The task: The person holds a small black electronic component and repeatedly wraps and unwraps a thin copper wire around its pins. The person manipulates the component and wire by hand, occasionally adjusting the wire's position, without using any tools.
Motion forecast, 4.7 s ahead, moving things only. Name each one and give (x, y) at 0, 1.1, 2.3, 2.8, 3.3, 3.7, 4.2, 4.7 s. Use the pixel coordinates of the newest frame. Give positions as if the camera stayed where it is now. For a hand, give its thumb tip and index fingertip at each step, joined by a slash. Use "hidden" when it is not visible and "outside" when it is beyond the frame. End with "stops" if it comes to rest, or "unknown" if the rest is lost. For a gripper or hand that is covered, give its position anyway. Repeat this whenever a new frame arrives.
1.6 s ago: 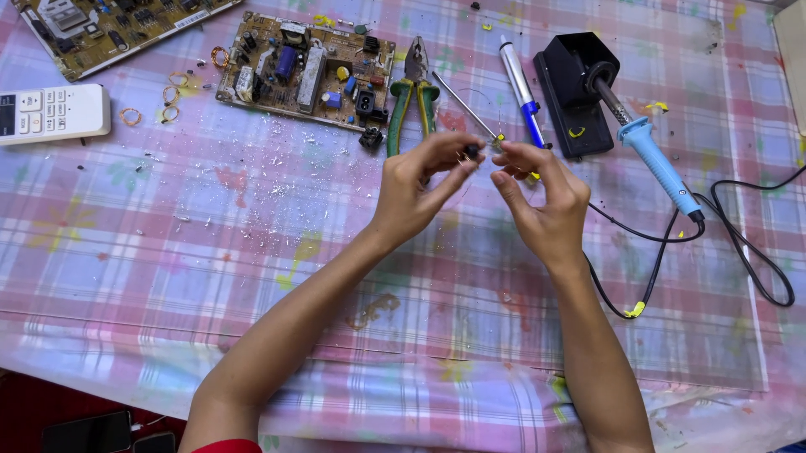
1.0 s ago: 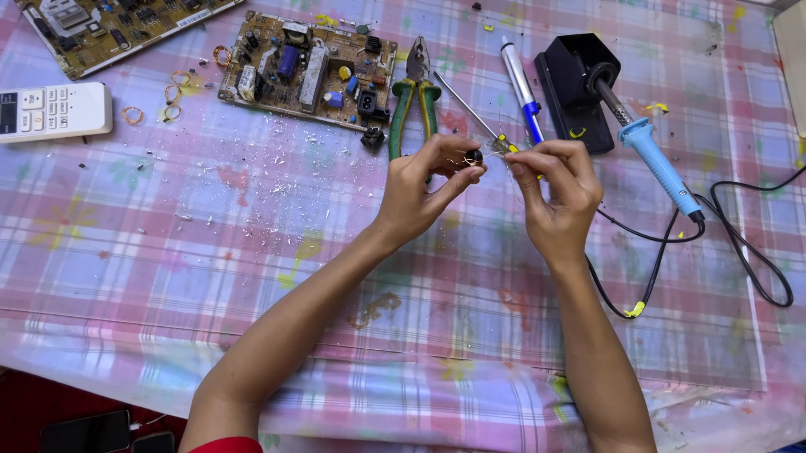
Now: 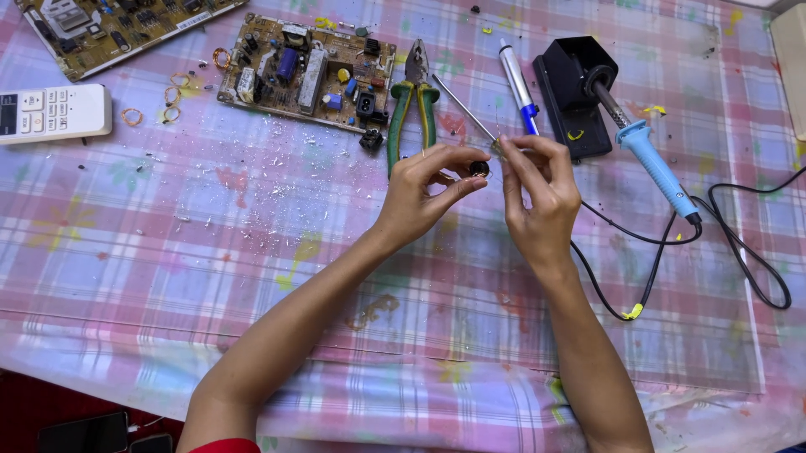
small black coil component: (479, 167) (457, 178) (463, 178) (471, 176) (480, 173) (486, 172) stops
thin copper wire: (492, 148) (481, 182) (468, 176) (470, 176) (472, 177) (477, 174) (483, 169) (480, 156)
left hand: (486, 179)/(488, 153) (463, 162)/(458, 178) (482, 189)/(451, 187) (473, 174)/(460, 190) (479, 170)/(447, 187) (479, 172)/(485, 169) (463, 153)/(472, 158) (470, 161)/(476, 156)
right hand: (509, 158)/(501, 136) (498, 180)/(493, 180) (489, 176)/(484, 160) (467, 190)/(468, 163) (476, 178)/(482, 163) (485, 179)/(487, 161) (496, 173)/(502, 158) (492, 177)/(494, 162)

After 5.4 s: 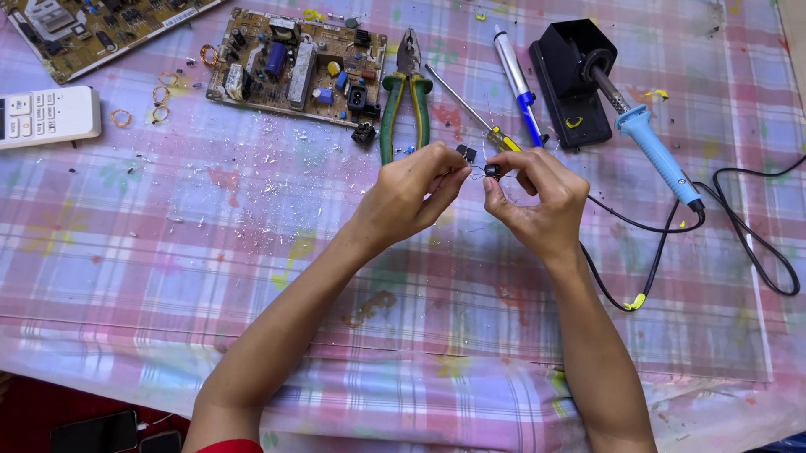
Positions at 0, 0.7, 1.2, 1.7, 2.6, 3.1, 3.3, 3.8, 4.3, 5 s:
small black coil component: (491, 170) (493, 171) (496, 169) (522, 159) (514, 148) (463, 156) (472, 167) (498, 227) (472, 169) (482, 224)
thin copper wire: (480, 169) (480, 163) (477, 160) (489, 178) (500, 147) (474, 166) (481, 146) (531, 207) (472, 144) (565, 172)
left hand: (464, 170)/(467, 169) (444, 155)/(456, 163) (434, 131)/(453, 137) (469, 186)/(468, 186) (491, 185)/(493, 158) (474, 163)/(470, 141) (476, 175)/(481, 156) (498, 223)/(507, 219) (478, 180)/(486, 163) (488, 217)/(495, 219)
right hand: (487, 172)/(490, 161) (485, 172)/(492, 164) (490, 172)/(499, 160) (511, 159)/(522, 148) (527, 150)/(513, 134) (484, 166)/(481, 149) (490, 166)/(488, 145) (570, 134)/(561, 133) (501, 157)/(496, 143) (698, 148)/(683, 152)

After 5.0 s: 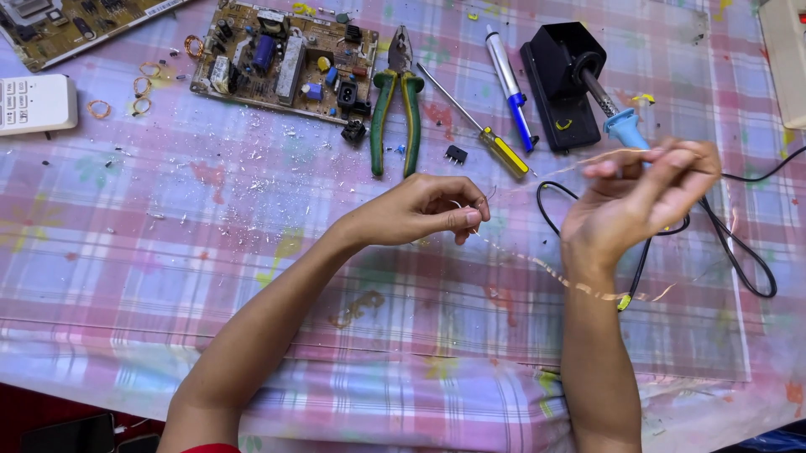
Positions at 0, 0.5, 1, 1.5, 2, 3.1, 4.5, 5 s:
small black coil component: (471, 224) (469, 175) (463, 184) (454, 168) (444, 152) (446, 145) (462, 161) (452, 145)
thin copper wire: (554, 174) (511, 201) (528, 185) (542, 196) (507, 128) (484, 129) (482, 157) (467, 146)
left hand: (477, 217)/(485, 219) (471, 183)/(478, 173) (477, 194)/(481, 177) (473, 203)/(480, 189) (450, 155)/(454, 129) (453, 149)/(458, 130) (469, 169)/(466, 146) (455, 154)/(451, 128)
right hand: (684, 152)/(670, 155) (477, 174)/(476, 149) (618, 141)/(616, 131) (662, 139)/(654, 127) (472, 206)/(468, 204) (460, 190)/(455, 184) (474, 169)/(472, 164) (466, 168)/(466, 150)

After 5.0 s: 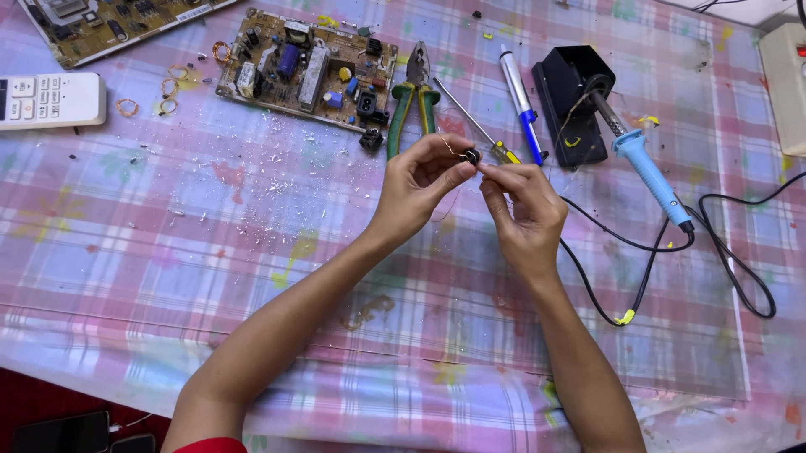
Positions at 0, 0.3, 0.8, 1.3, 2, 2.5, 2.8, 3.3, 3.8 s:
small black coil component: (471, 157) (486, 176) (479, 177) (492, 178) (468, 165) (466, 167) (445, 141) (425, 120) (468, 160)
thin copper wire: (486, 159) (510, 173) (491, 171) (501, 163) (475, 182) (471, 183) (461, 177) (449, 165) (488, 198)
left hand: (475, 165)/(471, 141) (493, 189)/(486, 160) (480, 176)/(485, 167) (485, 180)/(493, 179) (471, 161)/(478, 163) (467, 168)/(471, 167) (447, 146)/(447, 139) (426, 124)/(424, 111) (474, 172)/(472, 147)
right hand: (484, 179)/(485, 162) (491, 186)/(518, 162) (487, 183)/(491, 178) (482, 186)/(488, 193) (474, 194)/(471, 192) (467, 199)/(466, 202) (451, 243)/(436, 211) (461, 257)/(442, 276) (511, 176)/(523, 140)

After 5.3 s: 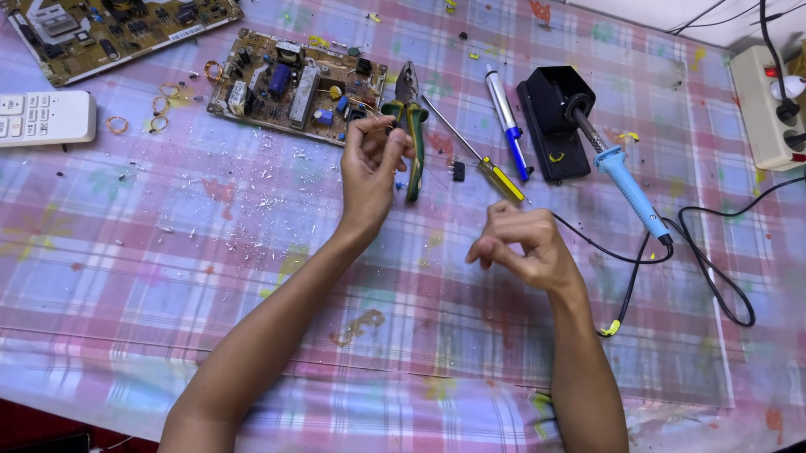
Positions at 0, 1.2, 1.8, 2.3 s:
thin copper wire: (441, 164) (437, 158) (452, 197) (449, 199)
left hand: (398, 134)/(391, 120) (375, 118)/(376, 119) (439, 166)/(452, 163) (435, 160)/(442, 157)
right hand: (474, 248)/(476, 270) (493, 200)/(483, 185) (517, 234)/(485, 205) (451, 238)/(448, 234)

